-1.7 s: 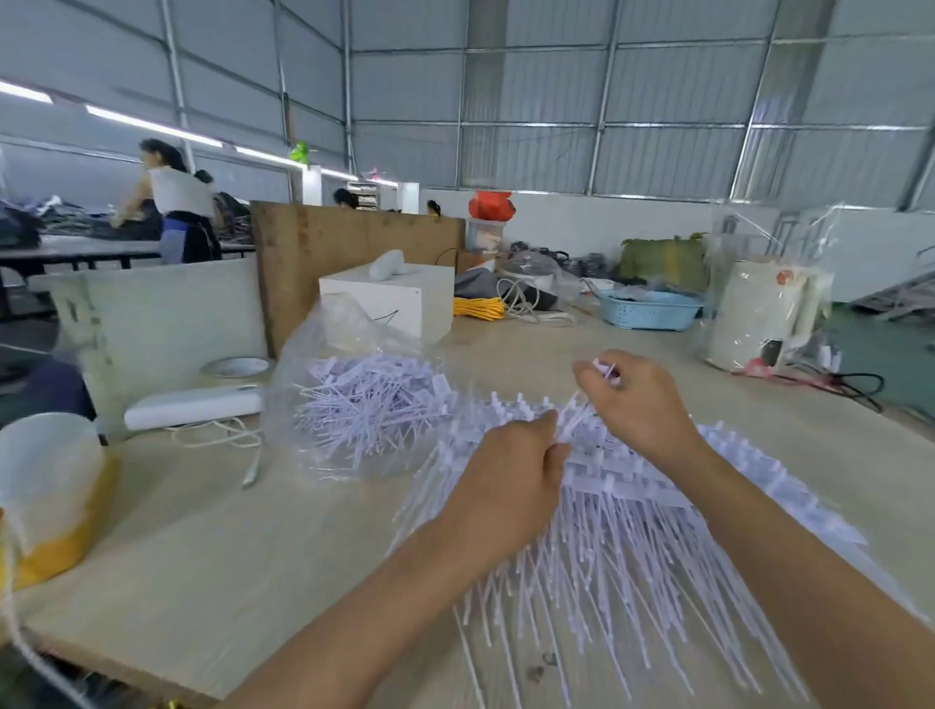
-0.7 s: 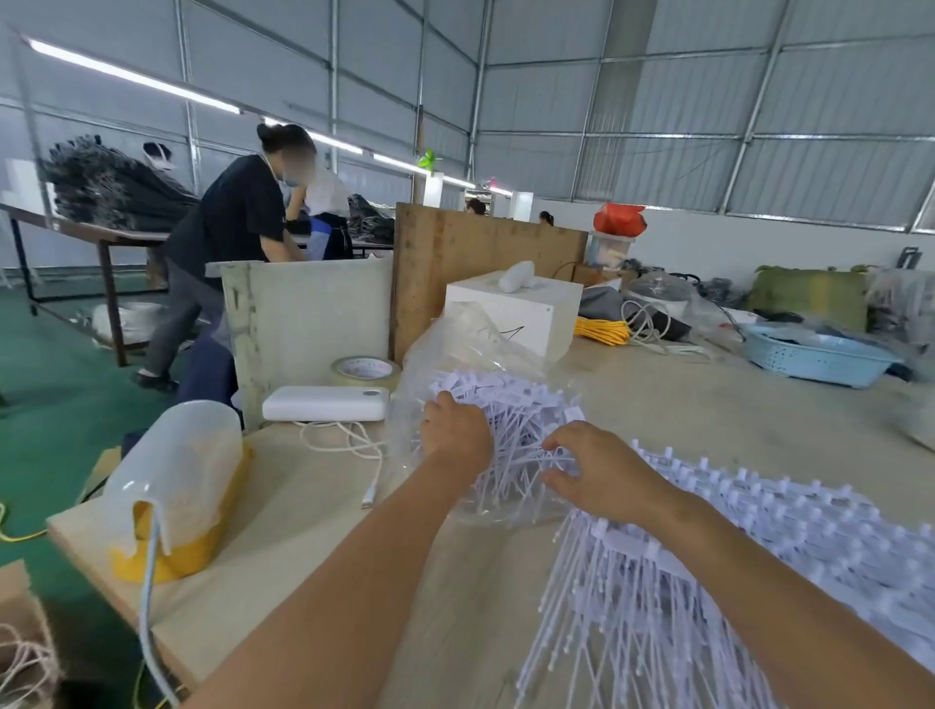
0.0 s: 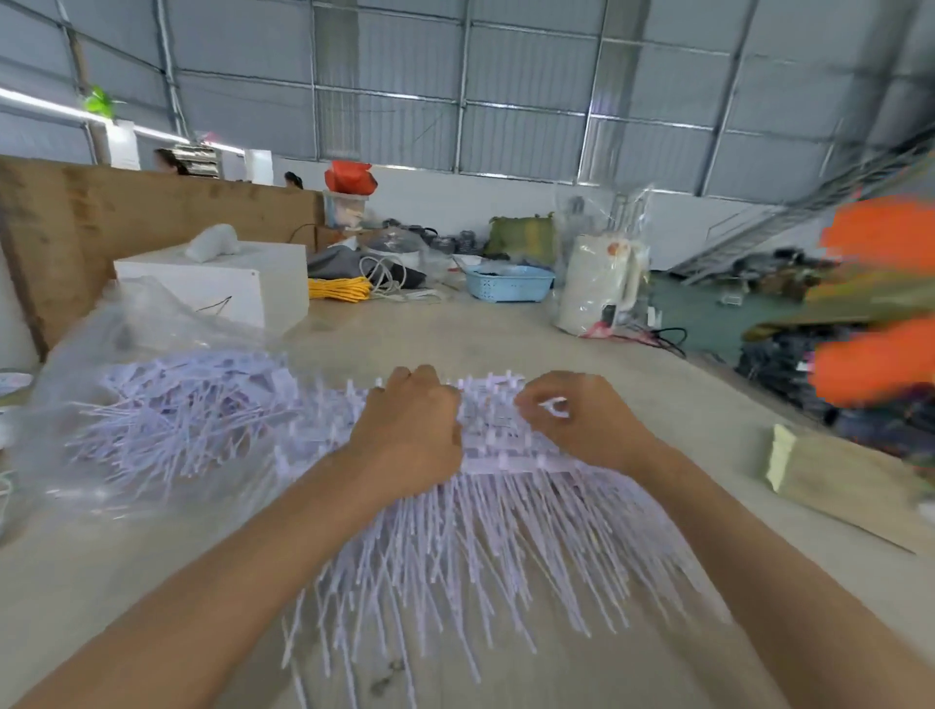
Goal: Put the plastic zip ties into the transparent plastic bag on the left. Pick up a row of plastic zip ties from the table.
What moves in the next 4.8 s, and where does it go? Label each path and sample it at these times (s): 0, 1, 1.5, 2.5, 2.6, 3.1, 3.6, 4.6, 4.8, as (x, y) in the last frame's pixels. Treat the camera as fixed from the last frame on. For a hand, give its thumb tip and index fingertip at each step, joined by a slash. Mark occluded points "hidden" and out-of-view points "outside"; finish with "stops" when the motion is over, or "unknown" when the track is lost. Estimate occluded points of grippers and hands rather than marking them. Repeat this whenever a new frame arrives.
row of white zip ties: hidden (516, 407) (538, 364) (422, 456) (425, 453) (422, 460) (589, 434) (442, 433) (440, 431)
left hand: (451, 413)/(450, 400) (523, 388)/(515, 391) (549, 330)/(531, 345) (616, 433)/(600, 408) (609, 426)/(599, 408) (606, 425)/(584, 442) (643, 402)/(660, 424) (608, 446)/(609, 378) (594, 420)/(584, 400)
right hand: (523, 405)/(518, 408) (622, 439)/(615, 434) (666, 380)/(655, 373) (626, 418)/(614, 408) (628, 417)/(612, 412) (624, 411)/(626, 439) (679, 390)/(693, 395) (620, 393)/(612, 423) (623, 381)/(607, 413)

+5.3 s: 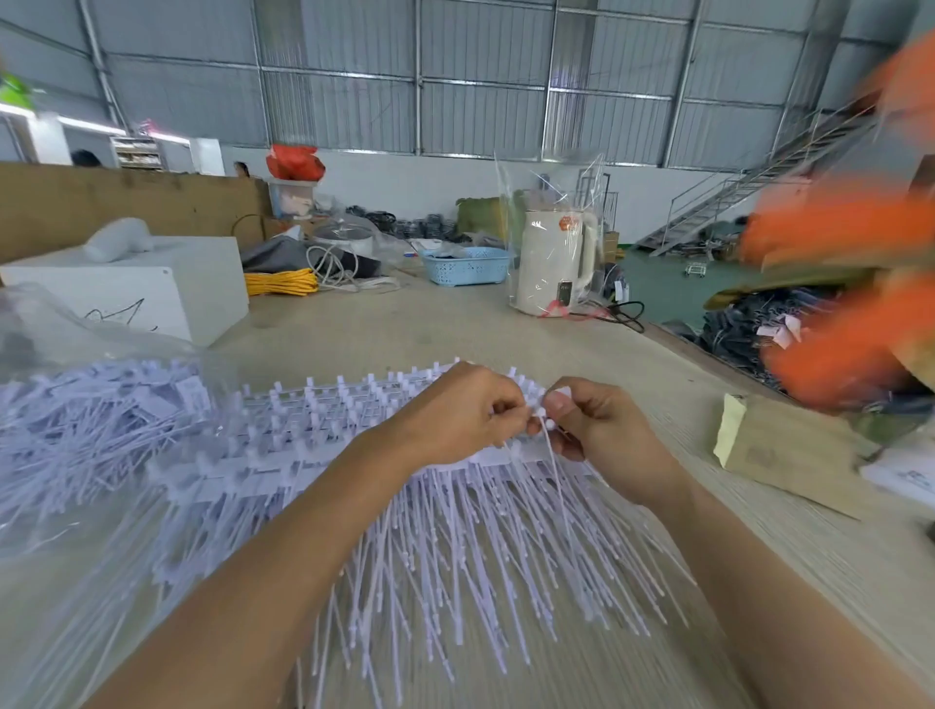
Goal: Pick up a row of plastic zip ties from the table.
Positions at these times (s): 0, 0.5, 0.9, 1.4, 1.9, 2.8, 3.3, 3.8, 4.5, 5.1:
row of white zip ties: (529, 421) (497, 389) (521, 401) (514, 404) (529, 404) (530, 401) (524, 408) (554, 398) (541, 417) (536, 405)
left hand: (524, 409)/(509, 428) (541, 387)/(543, 384) (520, 416)/(527, 358) (532, 411)/(517, 373) (532, 396)/(521, 409) (511, 415)/(536, 370) (532, 421)/(530, 370) (535, 381)/(537, 399) (502, 434)/(529, 382) (520, 405)/(506, 398)
right hand: (544, 387)/(537, 423) (652, 332)/(647, 346) (548, 393)/(530, 393) (537, 381)/(532, 405) (541, 377)/(534, 403) (570, 380)/(566, 369) (538, 375)/(535, 411) (610, 342)/(591, 348) (556, 385)/(566, 359) (559, 367)/(533, 387)

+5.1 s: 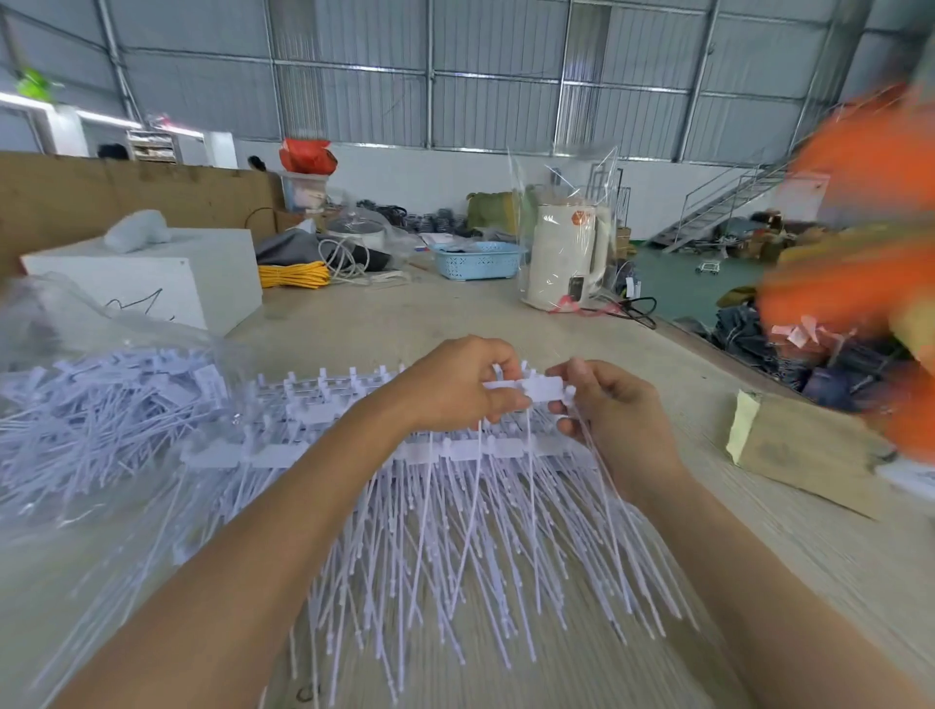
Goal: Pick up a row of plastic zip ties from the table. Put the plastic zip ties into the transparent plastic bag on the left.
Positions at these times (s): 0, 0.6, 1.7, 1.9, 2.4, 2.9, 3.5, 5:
row of white zip ties: (548, 398) (539, 406) (651, 416) (651, 405) (614, 416) (483, 403) (114, 430) hidden
left hand: (532, 397)/(519, 390) (528, 413)/(520, 393) (536, 427)/(512, 433) (586, 375)/(556, 405) (644, 440)/(635, 423) (485, 427)/(507, 430) (69, 454)/(60, 490) (337, 431)/(345, 452)
right hand: (572, 359)/(545, 379) (540, 381)/(543, 404) (631, 335)/(616, 334) (645, 323)/(615, 330) (598, 320)/(591, 342) (468, 325)/(465, 361) (90, 358)/(125, 364) (427, 397)/(420, 407)

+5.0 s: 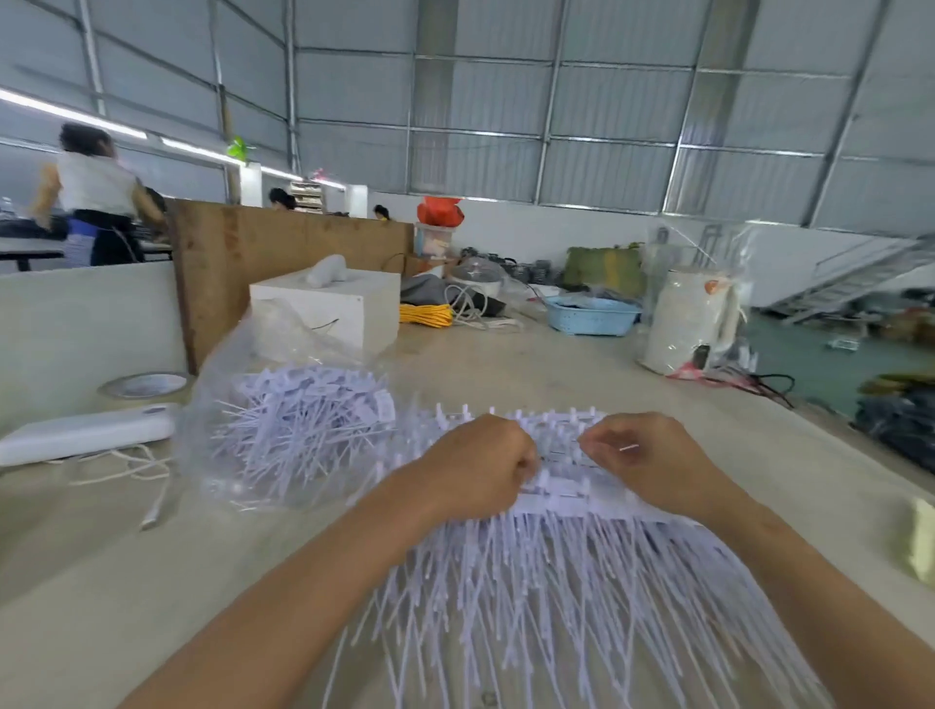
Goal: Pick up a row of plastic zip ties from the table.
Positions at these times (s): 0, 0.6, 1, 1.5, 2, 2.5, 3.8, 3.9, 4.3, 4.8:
row of white zip ties: (548, 475) (607, 496) (621, 470) (577, 416) (587, 452) (626, 424) (644, 459) (644, 459) (667, 448) (642, 431)
left hand: (513, 467)/(521, 489) (611, 506)/(599, 489) (649, 479)/(653, 459) (617, 465)/(626, 447) (663, 471)/(645, 463) (688, 440)/(689, 432) (665, 450)/(663, 432) (664, 450)/(663, 434) (676, 448)/(677, 456) (642, 432)/(669, 412)
right hand: (590, 449)/(582, 458) (674, 492)/(660, 502) (709, 483)/(674, 486) (665, 456)/(661, 471) (675, 464)/(671, 486) (745, 448)/(747, 455) (665, 462)/(659, 459) (668, 461)/(665, 459) (673, 455)/(677, 449) (772, 425)/(772, 420)

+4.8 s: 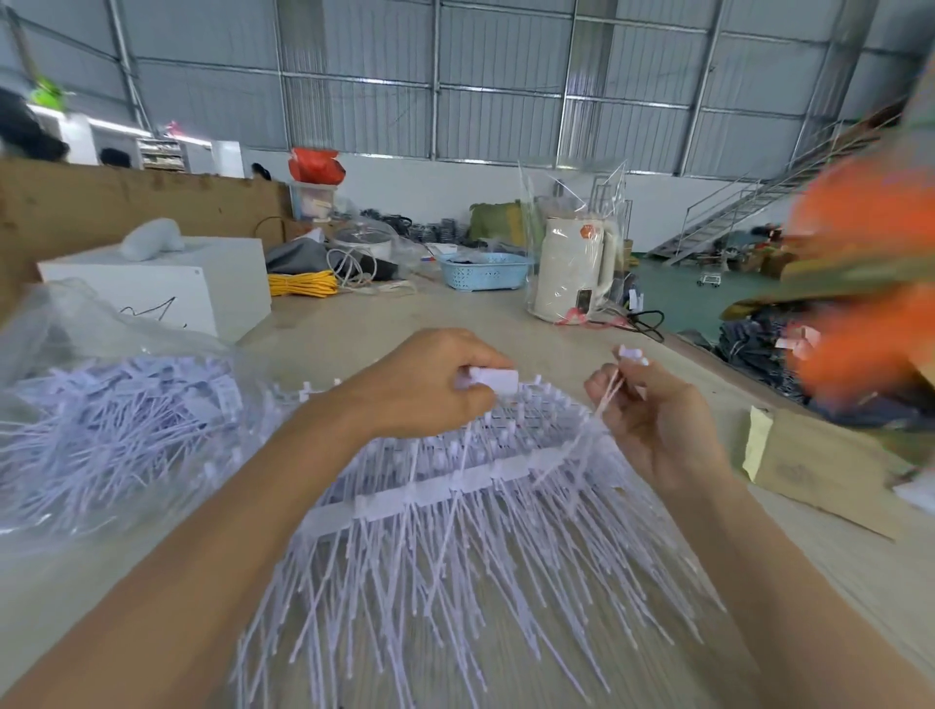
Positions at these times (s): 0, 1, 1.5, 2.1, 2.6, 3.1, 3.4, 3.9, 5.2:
row of white zip ties: (494, 384) (517, 399) (532, 368) (540, 412) (523, 421) (531, 423) (645, 404) (548, 413) (731, 424)
left hand: (490, 386)/(517, 361) (513, 400)/(523, 364) (548, 361)/(550, 357) (563, 439)/(563, 380) (505, 416)/(503, 429) (505, 416)/(506, 442) (479, 419)/(509, 403) (533, 434)/(557, 380) (529, 389)/(510, 405)
right hand: (614, 361)/(612, 357) (546, 378)/(553, 388) (545, 381)/(549, 404) (538, 423)/(556, 418) (525, 426)/(536, 438) (549, 402)/(557, 419) (628, 351)/(636, 361) (512, 423)/(556, 402) (728, 318)/(724, 351)

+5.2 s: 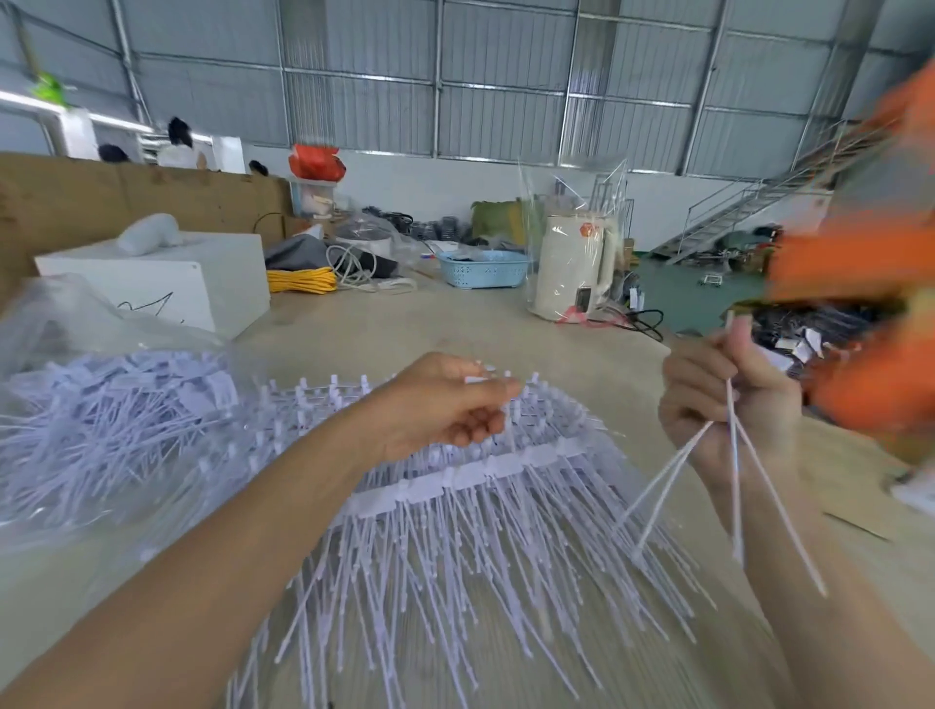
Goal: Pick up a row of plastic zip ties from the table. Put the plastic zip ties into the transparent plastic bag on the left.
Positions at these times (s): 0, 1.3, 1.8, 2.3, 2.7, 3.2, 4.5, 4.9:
row of white zip ties: (728, 424) (634, 381) (457, 436) (166, 455) (95, 421) hidden hidden hidden
row of white zip ties: (409, 491) (409, 491) (409, 491) (409, 491) (409, 491) (409, 491) (449, 504) (491, 418)
left hand: (526, 388)/(507, 404) (647, 434)/(640, 434) (471, 431)/(472, 474) (118, 480)/(128, 523) (18, 426)/(25, 436) (77, 411)/(46, 362) (466, 543)/(434, 478) (456, 439)/(416, 432)
right hand: (725, 318)/(721, 351) (626, 270)/(649, 287) (420, 364)/(424, 368) (121, 368)/(143, 360) (147, 421)/(159, 418) (163, 420)/(168, 418) (599, 481)/(588, 459) (627, 426)/(620, 396)

